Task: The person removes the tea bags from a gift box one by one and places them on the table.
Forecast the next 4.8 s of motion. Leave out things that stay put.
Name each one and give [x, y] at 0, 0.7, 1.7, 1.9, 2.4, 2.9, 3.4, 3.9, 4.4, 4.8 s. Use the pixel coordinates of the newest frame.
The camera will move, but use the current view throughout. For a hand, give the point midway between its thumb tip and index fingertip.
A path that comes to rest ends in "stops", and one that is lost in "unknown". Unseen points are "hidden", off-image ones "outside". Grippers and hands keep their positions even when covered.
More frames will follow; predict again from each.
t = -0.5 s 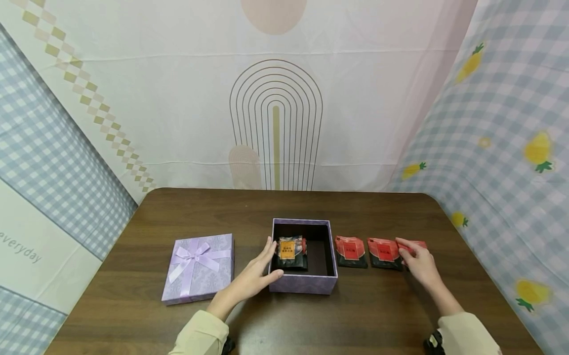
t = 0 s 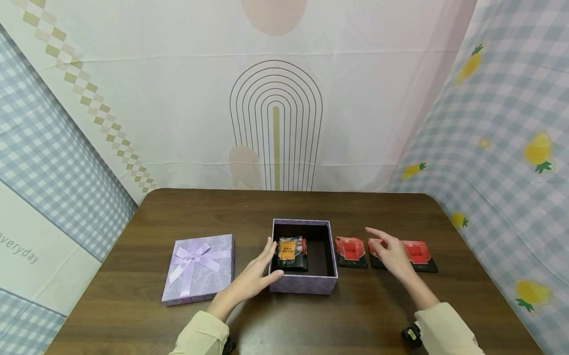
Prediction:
orange-label tea bag: [289, 252] [289, 252] [289, 252] [289, 253] [286, 248] [286, 245] [290, 240] [304, 239] [309, 240] [318, 242]
right hand: [370, 233] [333, 229] [297, 244] [296, 248] [291, 248] [293, 244] [300, 238] [314, 238] [323, 240] [334, 243]

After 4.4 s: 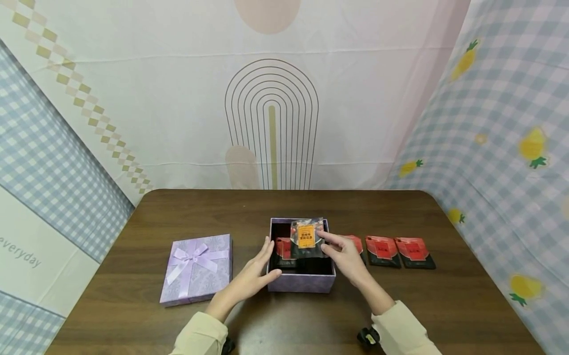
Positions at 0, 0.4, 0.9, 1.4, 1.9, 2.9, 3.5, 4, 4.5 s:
orange-label tea bag: [307, 239] [315, 241] [327, 247] [337, 250] [348, 252] [362, 274] [359, 285] stops
right hand: [320, 239] [331, 241] [342, 247] [352, 251] [364, 253] [379, 274] [374, 285] [371, 288] [370, 291]

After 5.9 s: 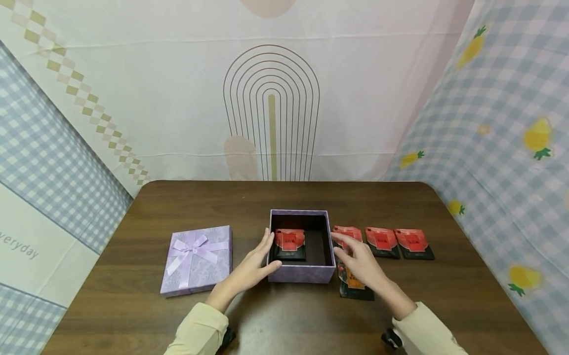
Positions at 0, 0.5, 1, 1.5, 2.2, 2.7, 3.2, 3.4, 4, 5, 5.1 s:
red and black tea bag: [290, 245] [290, 245] [290, 245] [290, 245] [289, 244] [288, 243] [287, 239] [286, 239] [284, 237] [287, 231] [288, 230]
right hand: [333, 241] [318, 235] [302, 230] [296, 231] [297, 243] [295, 243] [293, 237] [290, 239] [286, 241] [296, 233] [297, 233]

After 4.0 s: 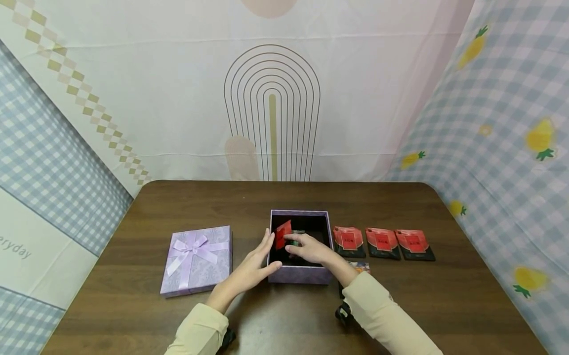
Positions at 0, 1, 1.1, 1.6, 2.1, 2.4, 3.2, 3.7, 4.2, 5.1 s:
red and black tea bag: [284, 238] [287, 232] [288, 231] [303, 230] [324, 233] [335, 236] [369, 250] [388, 265] [396, 279] [393, 280]
right hand: [286, 242] [296, 233] [297, 233] [317, 232] [338, 235] [351, 238] [382, 251] [400, 266] [410, 281] [405, 284]

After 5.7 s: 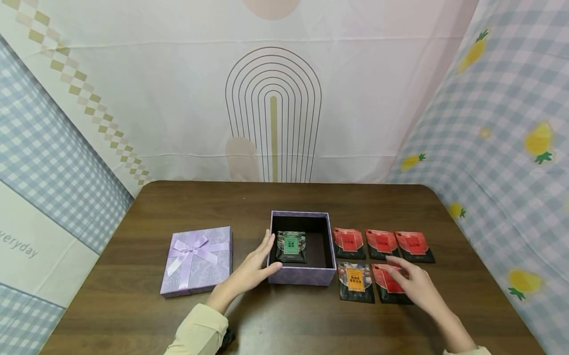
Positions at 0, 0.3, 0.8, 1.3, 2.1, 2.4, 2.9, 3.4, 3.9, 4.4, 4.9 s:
green-label tea bag: [291, 247] [291, 247] [291, 247] [291, 247] [290, 246] [286, 247] [285, 241] [284, 236] [286, 231] [302, 227] [332, 236]
right hand: [387, 262] [368, 249] [322, 233] [297, 232] [296, 244] [294, 242] [287, 245] [288, 241] [294, 234] [313, 231] [346, 240]

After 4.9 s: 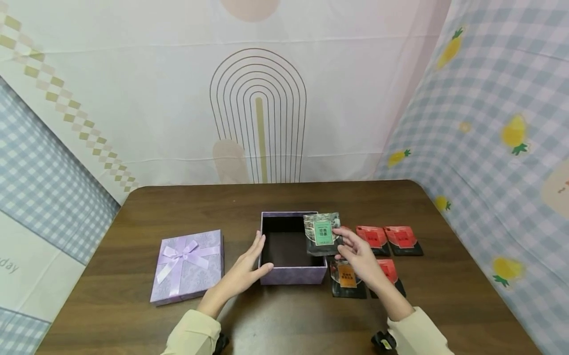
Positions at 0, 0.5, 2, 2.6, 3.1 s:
green-label tea bag: [323, 234] [361, 239] [421, 274] [420, 277] [419, 279]
right hand: [336, 238] [374, 244] [434, 279] [436, 282] [434, 285]

